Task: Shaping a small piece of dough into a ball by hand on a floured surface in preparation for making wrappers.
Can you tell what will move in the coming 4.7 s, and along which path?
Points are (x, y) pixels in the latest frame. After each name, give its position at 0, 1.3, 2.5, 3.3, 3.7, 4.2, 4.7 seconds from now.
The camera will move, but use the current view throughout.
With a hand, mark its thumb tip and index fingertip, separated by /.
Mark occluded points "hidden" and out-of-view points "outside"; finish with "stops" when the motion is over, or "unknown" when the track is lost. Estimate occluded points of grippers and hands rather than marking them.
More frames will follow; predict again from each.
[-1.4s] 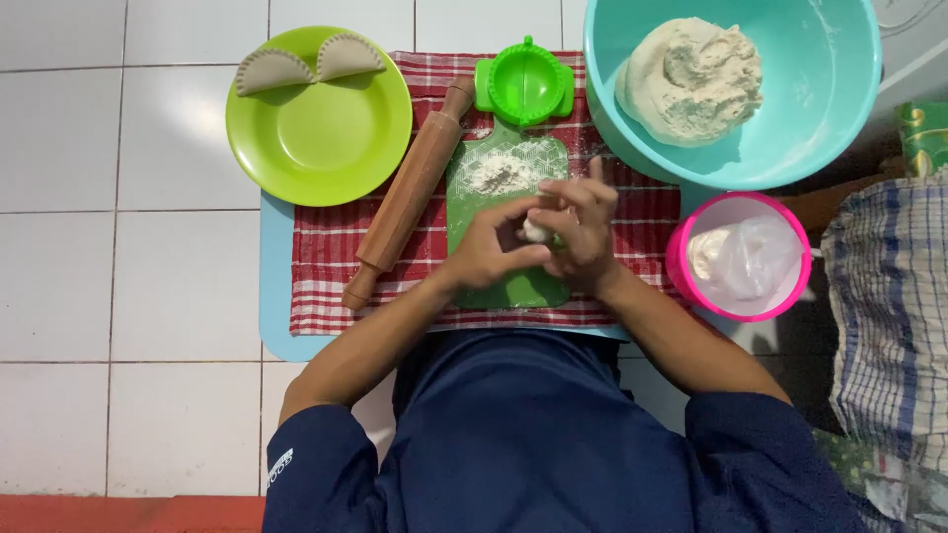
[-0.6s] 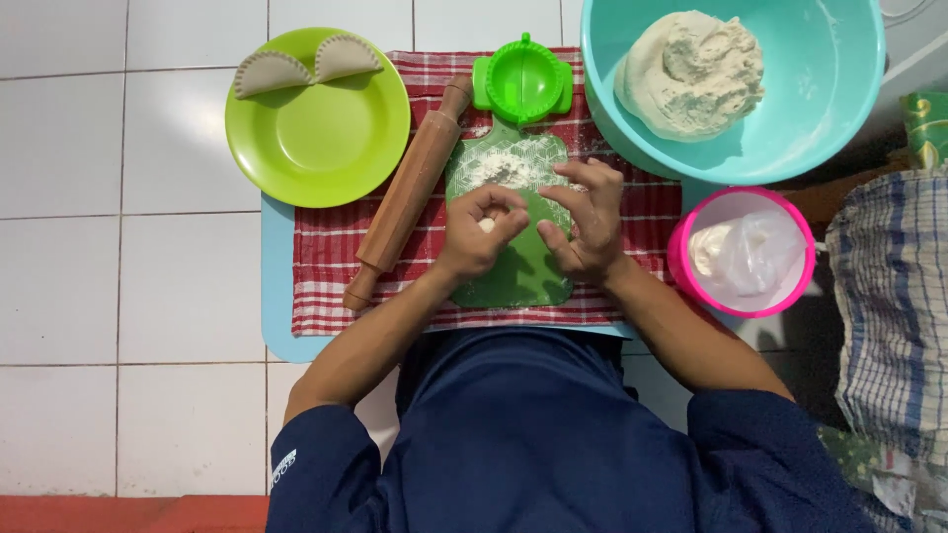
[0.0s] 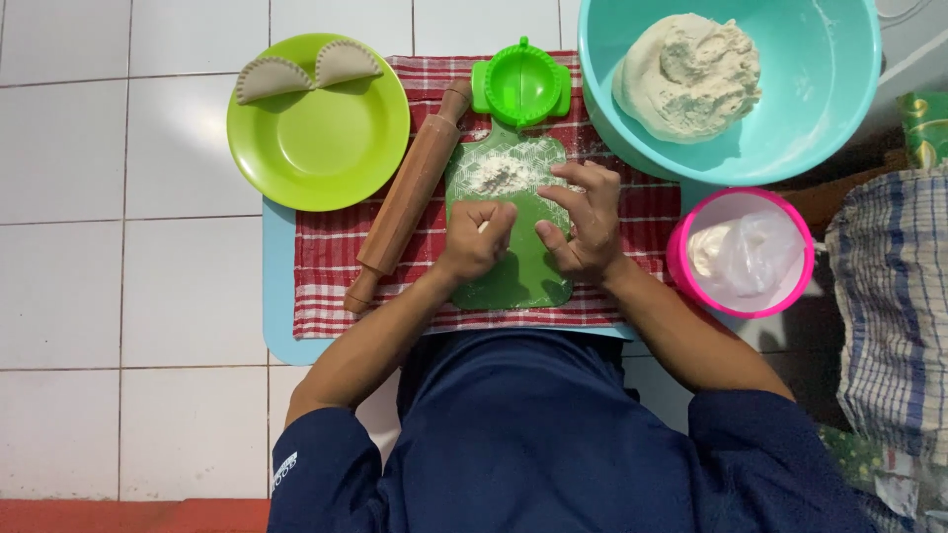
small white dough ball: (483, 227) (529, 223) (523, 217) (525, 222) (532, 218) stops
left hand: (516, 199)/(504, 243) (541, 231)/(545, 196) (536, 224)/(536, 188) (525, 203)/(525, 192) (523, 208)/(520, 192) (526, 206)/(529, 188) (521, 197)/(528, 184)
right hand: (536, 226)/(537, 192) (520, 229)/(525, 208) (524, 225)/(528, 205) (522, 222)/(527, 203) (527, 235)/(531, 196) (519, 237)/(537, 192) (516, 225)/(534, 198)

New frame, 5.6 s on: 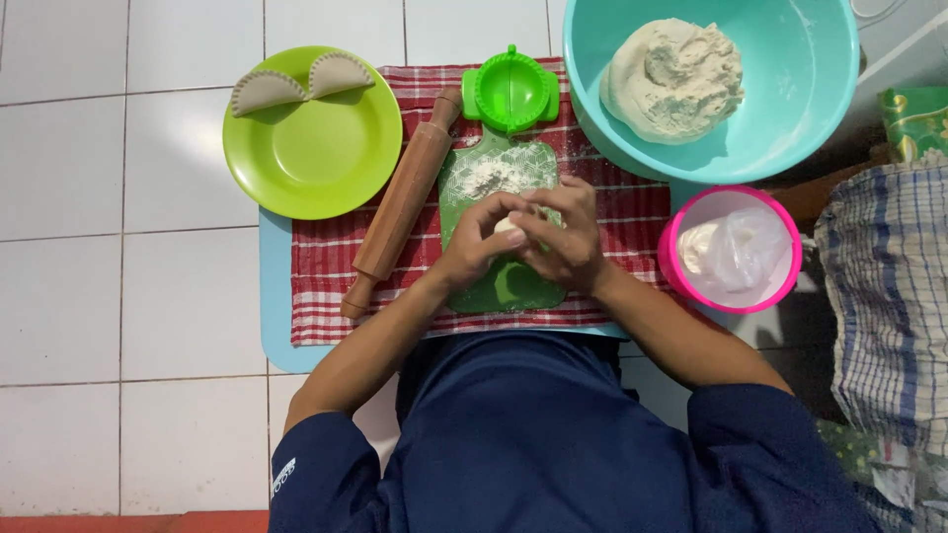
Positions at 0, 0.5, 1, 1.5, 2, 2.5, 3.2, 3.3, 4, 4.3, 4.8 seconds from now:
small white dough ball: (507, 227) (472, 224) (472, 223) (473, 223) (505, 223) (516, 226) stops
left hand: (527, 228)/(534, 201) (515, 209)/(492, 236) (484, 188)/(490, 227) (503, 205)/(504, 219) (528, 231)/(522, 182) (513, 208)/(523, 196) (525, 228)/(532, 195) (522, 221)/(530, 204) (532, 234)/(532, 208) (531, 230)/(531, 219) (530, 230)/(529, 199)
right hand: (506, 236)/(513, 218) (511, 247)/(518, 192) (515, 241)/(522, 185) (514, 241)/(517, 188) (502, 235)/(509, 209) (507, 231)/(516, 201) (511, 232)/(517, 215) stops

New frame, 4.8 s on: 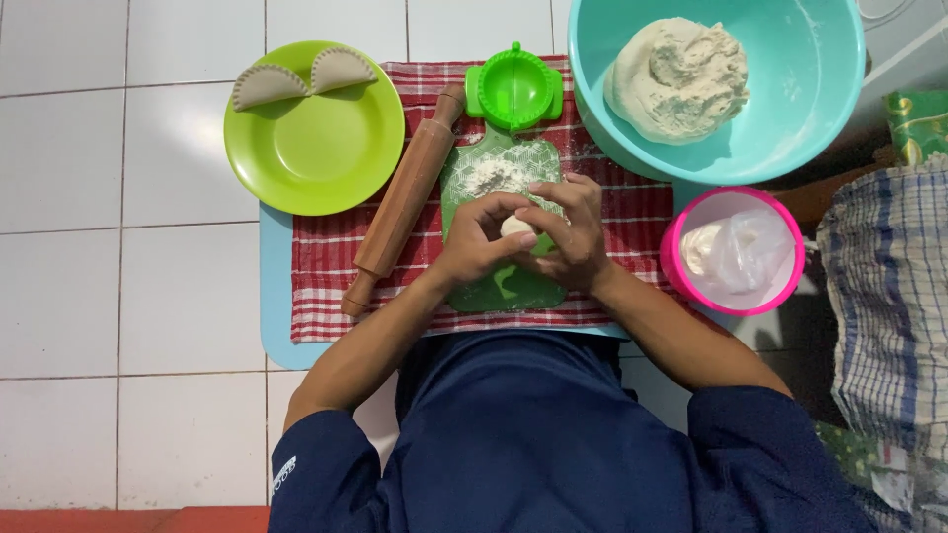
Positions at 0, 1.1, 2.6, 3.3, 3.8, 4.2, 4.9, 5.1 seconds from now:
small white dough ball: (515, 228) (524, 206) (519, 231) (521, 229) (521, 229) (518, 222) (512, 223) (509, 227)
left hand: (535, 230)/(534, 199) (532, 200)/(533, 184) (521, 209)/(517, 213) (518, 209)/(517, 195) (521, 212)/(519, 209) (531, 225)/(525, 200) (527, 229)/(529, 189) (537, 229)/(540, 211)
right hand: (508, 234)/(518, 214) (527, 219)/(533, 188) (510, 228)/(520, 210) (509, 229)/(520, 209) (509, 226)/(526, 210) (513, 225)/(525, 208) (509, 226)/(513, 215) (511, 230)/(514, 208)

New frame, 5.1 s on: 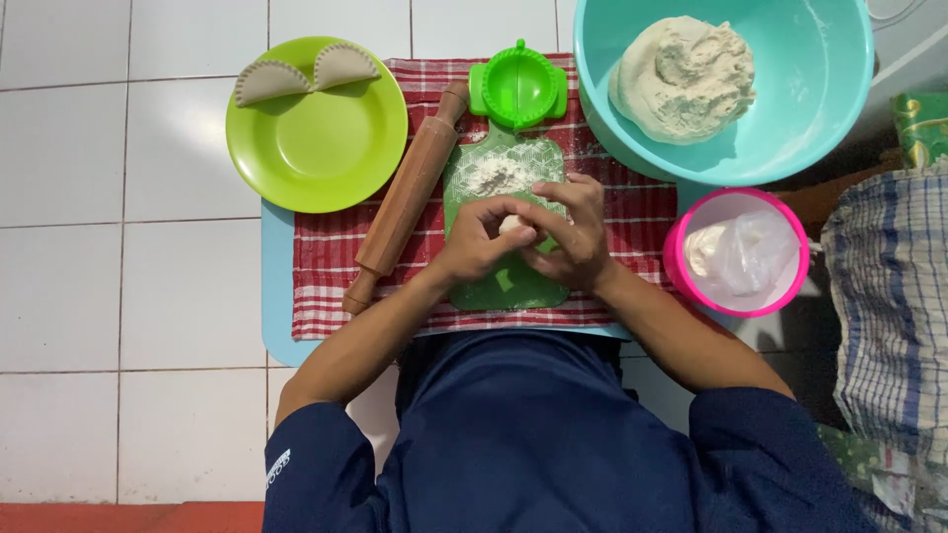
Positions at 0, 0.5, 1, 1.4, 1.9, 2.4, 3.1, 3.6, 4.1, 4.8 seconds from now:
small white dough ball: (511, 225) (481, 219) (482, 220) (483, 220) (507, 212) (517, 219) (525, 224) stops
left hand: (539, 228)/(543, 209) (518, 197)/(508, 213) (502, 195)/(513, 196) (517, 201)/(518, 212) (524, 215)/(519, 176) (531, 222)/(535, 198) (524, 217)/(526, 203) (518, 213)/(515, 213) (522, 221)/(526, 195) (525, 210)/(530, 188)
right hand: (514, 228)/(517, 206) (508, 245)/(521, 203) (508, 244)/(521, 204) (512, 244)/(521, 203) (501, 246)/(513, 197) (511, 224)/(518, 201) (512, 228)/(526, 207) (509, 239)/(526, 206) (521, 243)/(530, 206) (520, 233)/(532, 207)

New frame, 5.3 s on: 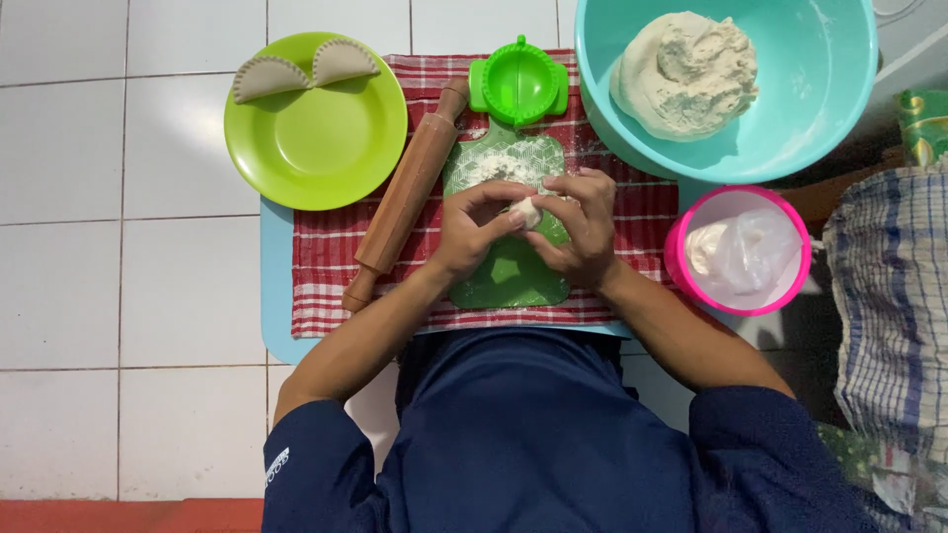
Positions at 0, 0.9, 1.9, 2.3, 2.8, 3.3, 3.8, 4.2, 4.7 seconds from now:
small white dough ball: (526, 213) (525, 218) (487, 220) (474, 220) (480, 216) (487, 212) (485, 213) (487, 209) (496, 206)
left hand: (520, 211)/(522, 190) (515, 210)/(526, 178) (510, 193)/(521, 202) (506, 202)/(509, 211) (499, 198)/(507, 219) (520, 206)/(521, 196) (521, 213)/(509, 210) (515, 197)/(523, 193) (508, 205)/(513, 196)
right hand: (519, 229)/(534, 199) (516, 221)/(525, 207) (509, 245)/(517, 197) (511, 242)/(518, 196) (510, 243)/(518, 197) (512, 242)/(519, 196) (514, 240)/(519, 195) (511, 239)/(517, 194) (504, 242)/(516, 194)

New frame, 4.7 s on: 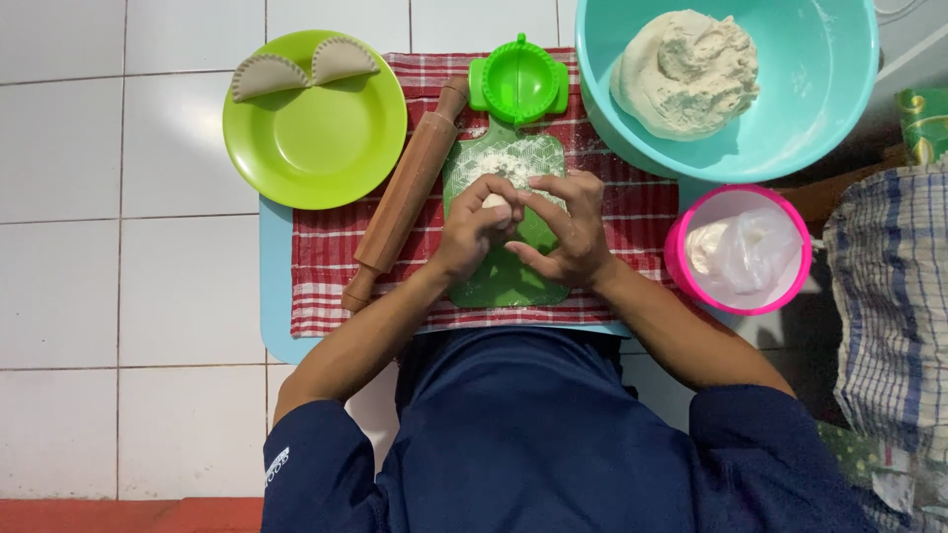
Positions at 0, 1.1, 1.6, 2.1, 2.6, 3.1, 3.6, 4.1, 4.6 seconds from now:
small white dough ball: (496, 206) (517, 216) (514, 212) (519, 211) (521, 212) stops
left hand: (508, 205)/(514, 195) (537, 227)/(528, 188) (529, 217)/(524, 190) (535, 222)/(527, 187) (530, 213)/(526, 186) (526, 209)/(527, 186) (526, 211)/(527, 189) (522, 206)/(528, 190) (519, 208)/(523, 191)
right hand: (504, 242)/(517, 193) (520, 224)/(523, 212) (518, 224)/(523, 204) stops

